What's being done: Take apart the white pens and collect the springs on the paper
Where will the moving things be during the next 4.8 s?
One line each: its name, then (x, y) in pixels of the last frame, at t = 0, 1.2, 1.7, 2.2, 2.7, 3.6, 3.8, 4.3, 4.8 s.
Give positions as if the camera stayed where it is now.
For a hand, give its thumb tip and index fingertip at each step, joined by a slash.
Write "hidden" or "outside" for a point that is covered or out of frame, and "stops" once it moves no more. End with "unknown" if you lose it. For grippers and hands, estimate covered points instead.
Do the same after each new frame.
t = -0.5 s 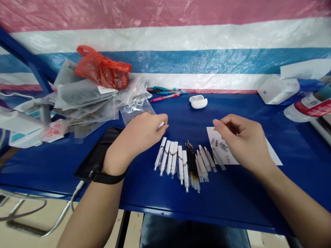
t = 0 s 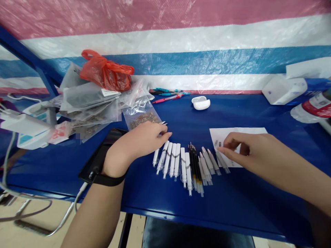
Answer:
white pen with silver tip: (161, 127) (156, 128) (157, 125) (204, 118) (234, 141) (232, 131) (235, 136) (234, 134) (230, 132)
left hand: (169, 134)/(158, 143) (155, 132)/(153, 131) (153, 132)/(149, 133) (191, 125)/(198, 115) (235, 149)/(210, 158) (231, 139)/(217, 154) (231, 140)/(221, 155) (230, 138)/(222, 149) (228, 137)/(218, 148)
right hand: (217, 147)/(227, 154) (219, 136)/(223, 148) (220, 133)/(223, 140) (217, 127)/(210, 142) (231, 133)/(245, 161) (233, 132)/(233, 117) (231, 129)/(230, 116) (229, 134)/(230, 114) (237, 129)/(237, 108)

